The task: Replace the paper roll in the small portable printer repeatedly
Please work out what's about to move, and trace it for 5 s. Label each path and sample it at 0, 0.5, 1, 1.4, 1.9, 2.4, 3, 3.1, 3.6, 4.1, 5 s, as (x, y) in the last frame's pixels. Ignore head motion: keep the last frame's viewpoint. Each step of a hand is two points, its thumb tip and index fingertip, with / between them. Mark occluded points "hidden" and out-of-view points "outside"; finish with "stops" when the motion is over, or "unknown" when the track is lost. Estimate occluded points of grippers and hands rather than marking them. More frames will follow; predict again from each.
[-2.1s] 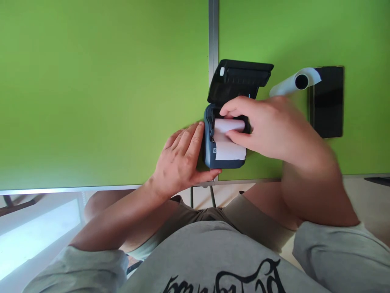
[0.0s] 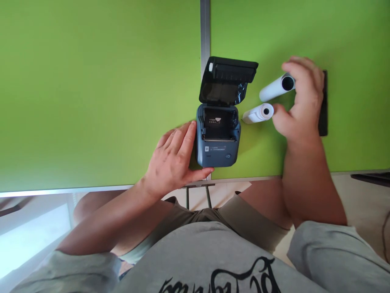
small portable printer with black lid: (219, 121) (220, 121) (220, 121) (219, 121) (218, 121) (219, 121) (220, 121) (220, 121) (219, 125) (219, 134) (218, 135)
white paper roll with wide black core: (278, 87) (280, 89) (312, 80) (272, 97) (222, 119) (215, 121) (220, 133) (222, 135) (220, 136) (223, 151) (223, 151)
left hand: (214, 172)/(199, 121) (215, 172)/(200, 121) (215, 172)/(200, 121) (215, 173)/(200, 121) (215, 173)/(199, 122) (215, 174)/(199, 122) (211, 169)/(217, 139) (210, 170)/(220, 143) (210, 170)/(218, 146) (210, 170)/(220, 146) (212, 171)/(213, 135)
right hand: (270, 106)/(281, 65) (263, 95)/(275, 79) (292, 83)/(324, 59) unknown

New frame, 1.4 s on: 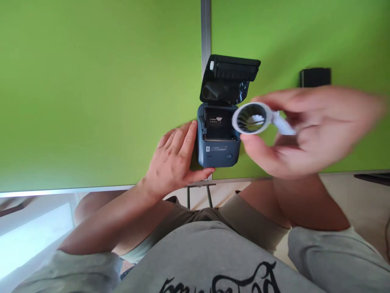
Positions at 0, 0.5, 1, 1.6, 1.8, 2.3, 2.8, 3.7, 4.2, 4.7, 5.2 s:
small portable printer with black lid: (221, 120) (220, 121) (220, 121) (221, 121) (222, 121) (221, 125) (220, 134) stops
white paper roll with wide black core: (275, 96) (224, 119) (216, 121) (222, 133) (223, 135) (222, 137) (222, 151) stops
left hand: (216, 173)/(201, 121) (216, 173)/(200, 122) (216, 174)/(200, 122) (212, 169)/(219, 139) (212, 171)/(222, 143) (211, 170)/(219, 146) (211, 170)/(221, 146) (213, 171)/(215, 135) (213, 170)/(212, 135) (215, 174)/(200, 123) (217, 171)/(202, 128)

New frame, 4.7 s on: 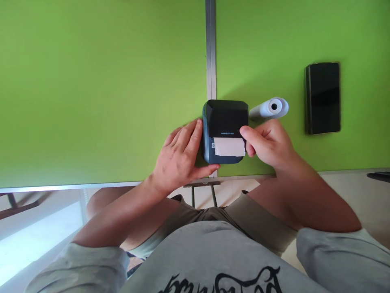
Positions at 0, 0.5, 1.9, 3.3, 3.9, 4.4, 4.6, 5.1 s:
small portable printer with black lid: (225, 132) (225, 131) (224, 133) (224, 134) (225, 133) (224, 133) (226, 132) (227, 122)
left hand: (220, 171)/(205, 120) (222, 168)/(206, 125) (148, 137)/(181, 99) (195, 147)/(206, 127) (216, 167)/(205, 120) (218, 167)/(204, 121) (220, 168)/(202, 122) (217, 165)/(207, 120)
right hand: (233, 127)/(251, 157) (227, 139)/(248, 159) (231, 138)/(247, 160) (234, 132)/(252, 147) (242, 129)/(254, 147) (231, 140)/(257, 145) (236, 134)/(269, 139) (236, 112)/(235, 115)

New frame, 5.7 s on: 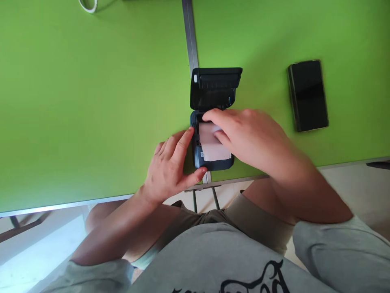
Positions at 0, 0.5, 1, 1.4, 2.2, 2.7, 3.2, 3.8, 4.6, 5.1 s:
white paper roll with narrow core: (252, 114) (252, 114) (252, 114) (252, 114) (252, 114) (252, 114) (252, 114) (251, 123) (244, 117) (245, 120)
white paper roll with wide black core: (212, 136) (235, 128) (299, 75) (277, 79) (270, 84) (264, 89) stops
left hand: (208, 170)/(195, 128) (208, 173)/(206, 139) (211, 174)/(203, 142) stops
right hand: (221, 126)/(208, 122) (242, 131)/(232, 104) (279, 82)/(288, 75) (263, 80)/(270, 86) (266, 87)/(270, 70) (252, 97)/(259, 73) (256, 122)/(259, 117) (247, 129)/(245, 113) (237, 118)/(232, 112) (240, 129)/(237, 114)

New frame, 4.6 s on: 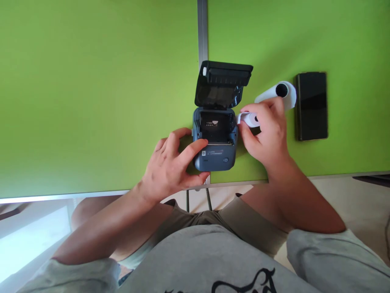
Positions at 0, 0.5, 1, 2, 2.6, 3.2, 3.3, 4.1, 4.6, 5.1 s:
small portable printer with black lid: (216, 124) (216, 124) (216, 123) (210, 123) (210, 123) (215, 130) (215, 130) (214, 124) (215, 125) (215, 137)
white paper roll with narrow core: (250, 120) (251, 124) (259, 124) (221, 146) (224, 157) (219, 123) (217, 124) (212, 138) (217, 154) (217, 154)
left hand: (206, 168)/(204, 140) (205, 169)/(204, 140) (207, 169)/(204, 140) (215, 213)/(192, 141) (215, 165)/(216, 146) (215, 162)/(203, 119) (215, 164)/(202, 119) (209, 160)/(197, 115) (217, 163)/(197, 115) (217, 161)/(197, 114)
right hand: (242, 121)/(237, 115) (244, 132)/(243, 117) (245, 128)/(251, 119) (221, 157)/(219, 139) (220, 160)/(213, 153) (223, 130)/(227, 134) (222, 130)/(225, 135) (221, 154)/(230, 160) (234, 134)/(241, 110) (240, 120)/(238, 106)

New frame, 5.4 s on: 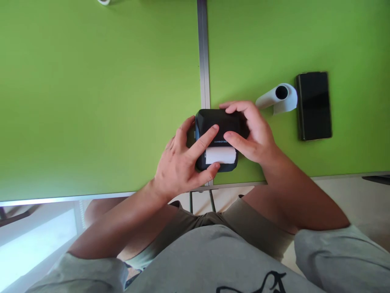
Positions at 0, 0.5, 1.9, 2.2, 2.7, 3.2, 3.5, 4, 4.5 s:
small portable printer with black lid: (218, 140) (217, 139) (217, 139) (218, 139) (219, 139) (220, 138) (220, 128) stops
white paper roll with narrow core: (221, 155) (221, 155) (221, 155) (221, 155) (221, 155) (221, 155) (221, 155) (218, 135) hidden
left hand: (217, 167)/(214, 124) (209, 156)/(213, 123) (212, 177)/(196, 125) stops
right hand: (221, 138)/(224, 115) (220, 139)/(219, 118) (221, 136)/(221, 115) (225, 142)/(224, 109) (223, 153)/(226, 105) (236, 122)/(236, 110) (228, 111)/(233, 118) (215, 133)/(212, 127) (382, 111)/(329, 64)

